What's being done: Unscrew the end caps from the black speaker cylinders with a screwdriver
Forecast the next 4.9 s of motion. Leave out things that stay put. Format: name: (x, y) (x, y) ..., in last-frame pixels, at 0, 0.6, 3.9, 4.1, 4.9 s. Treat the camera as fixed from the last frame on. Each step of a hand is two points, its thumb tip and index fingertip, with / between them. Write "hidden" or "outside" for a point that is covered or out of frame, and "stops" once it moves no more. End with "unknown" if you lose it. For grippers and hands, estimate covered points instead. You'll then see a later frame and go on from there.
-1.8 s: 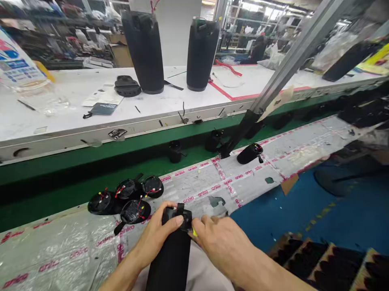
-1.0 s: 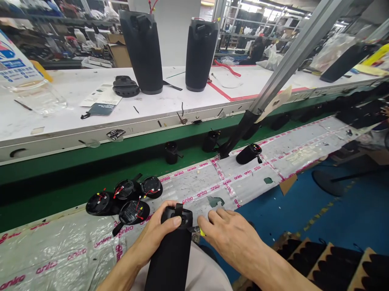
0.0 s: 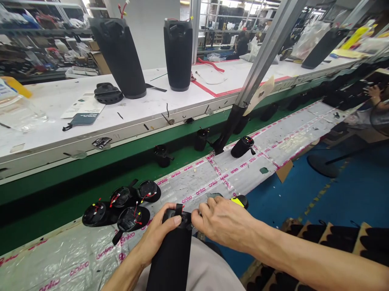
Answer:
black cylindrical speaker: (171, 251) (171, 248) hidden (150, 209) (150, 209)
black cylindrical speaker: (162, 156) (162, 156) (168, 219) (172, 232) (177, 241)
yellow and black hand tool: (237, 203) (194, 232) hidden (214, 223) (204, 225)
left hand: (182, 216)/(182, 211) (172, 230)/(178, 209) (173, 210)/(177, 188) (180, 224)/(175, 196) (188, 238)/(173, 202)
right hand: (207, 215)/(202, 217) (201, 235)/(192, 229) unknown

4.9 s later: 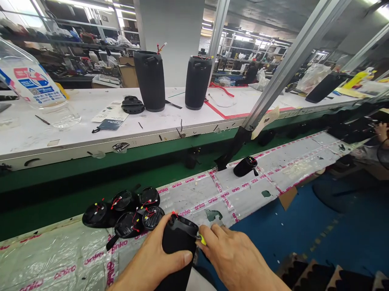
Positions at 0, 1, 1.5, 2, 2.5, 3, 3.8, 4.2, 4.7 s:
black cylindrical speaker: (176, 252) (173, 253) (173, 254) (174, 253) (175, 253) (171, 250) (171, 251) (173, 250) (68, 282)
yellow and black hand tool: (203, 240) (198, 240) (198, 242) (197, 244) (196, 235) (208, 221) (203, 240) (203, 239) (195, 212)
left hand: (187, 251)/(174, 212) (184, 240)/(176, 215) (183, 242)/(175, 215) (182, 244)/(173, 215) (184, 237)/(175, 215) (177, 228)/(171, 212) (170, 236)/(179, 218) (172, 236)/(176, 213) (72, 283)/(69, 241)
right hand: (204, 239)/(201, 238) (197, 238)/(195, 236) (204, 240)/(197, 236) (207, 242)/(199, 239) (195, 238)/(199, 238) (203, 225)/(198, 224) (192, 226)/(188, 220) (192, 225)/(188, 226) (183, 201)/(184, 201)

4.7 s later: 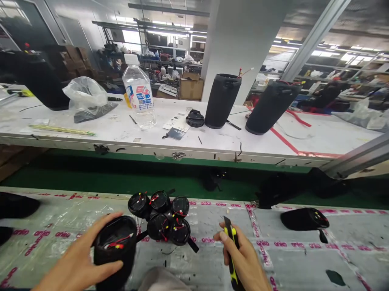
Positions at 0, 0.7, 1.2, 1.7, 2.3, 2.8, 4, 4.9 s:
black cylindrical speaker: (115, 252) (135, 231) (137, 225) stops
black cylindrical speaker: (212, 179) (210, 181) (220, 210) (208, 266) (204, 290) outside outside outside
yellow and black hand tool: (232, 249) (210, 179) (261, 211) (266, 265) (234, 289) outside outside outside
left hand: (118, 256)/(123, 216) (133, 238)/(135, 218) (173, 214)/(176, 198) (209, 259)/(215, 223) (207, 284)/(209, 232) (212, 290)/(205, 232) (206, 276)/(203, 232) outside/(213, 242)
right hand: (222, 230)/(219, 227) (207, 182)/(209, 178) (243, 212)/(242, 205) (255, 265)/(252, 247) (238, 290)/(230, 282) outside/(231, 290) outside outside/(253, 285)

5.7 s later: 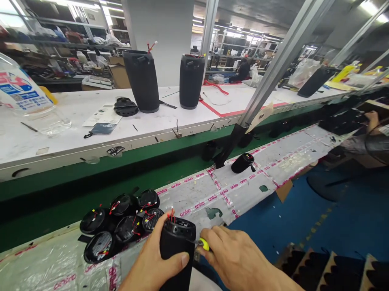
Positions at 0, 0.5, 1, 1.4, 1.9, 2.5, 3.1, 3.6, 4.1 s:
black cylindrical speaker: (176, 255) (174, 256) (174, 257) (173, 257) (173, 259) (170, 258) (168, 259) stops
yellow and black hand tool: (204, 244) (197, 245) (197, 246) (194, 247) (194, 248) (196, 243) (194, 243) (196, 245) (195, 239)
left hand: (183, 250)/(171, 212) (177, 257)/(169, 212) (179, 254)/(168, 213) (179, 252)/(166, 213) (180, 255)/(167, 213) (166, 239)/(177, 220) (174, 243)/(176, 217) (178, 248)/(175, 219) (176, 243)/(178, 221)
right hand: (201, 245)/(203, 245) (198, 243)/(196, 242) (206, 248)/(198, 244) (208, 251)/(197, 240) (207, 252)/(199, 250) (193, 244)/(195, 246) (192, 241)/(193, 243) (197, 247)/(198, 248) (192, 240)/(193, 241)

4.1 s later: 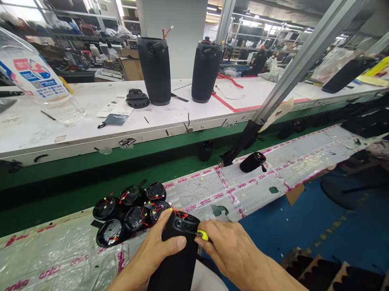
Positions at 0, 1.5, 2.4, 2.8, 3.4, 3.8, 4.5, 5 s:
black cylindrical speaker: (175, 251) (176, 254) (174, 252) (176, 254) (173, 250) (170, 251) (170, 250) (167, 248)
yellow and black hand tool: (203, 235) (201, 239) (201, 235) (200, 237) (206, 230) (196, 236) (195, 238) (186, 237)
left hand: (185, 237)/(186, 215) (187, 243)/(177, 210) (188, 239)/(180, 211) (188, 241)/(178, 212) (178, 230)/(178, 211) (177, 233)/(173, 209) (178, 232)/(167, 207) (175, 230)/(163, 206)
right hand: (200, 236)/(201, 237) (205, 242)/(202, 243) (202, 237)/(201, 237) (202, 240)/(204, 239) (202, 231)/(201, 234) (196, 239)/(197, 241) (199, 240)/(196, 242) (187, 238)/(189, 241)

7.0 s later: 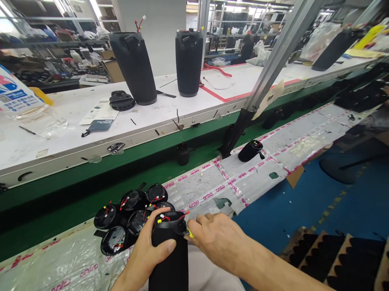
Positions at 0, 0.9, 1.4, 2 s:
left hand: (175, 235)/(169, 209) (174, 228)/(166, 208) (175, 227)/(166, 207) (178, 229)/(164, 209)
right hand: (190, 235)/(195, 233) (188, 240)/(187, 238) (190, 240)/(188, 238) (188, 242)/(189, 245)

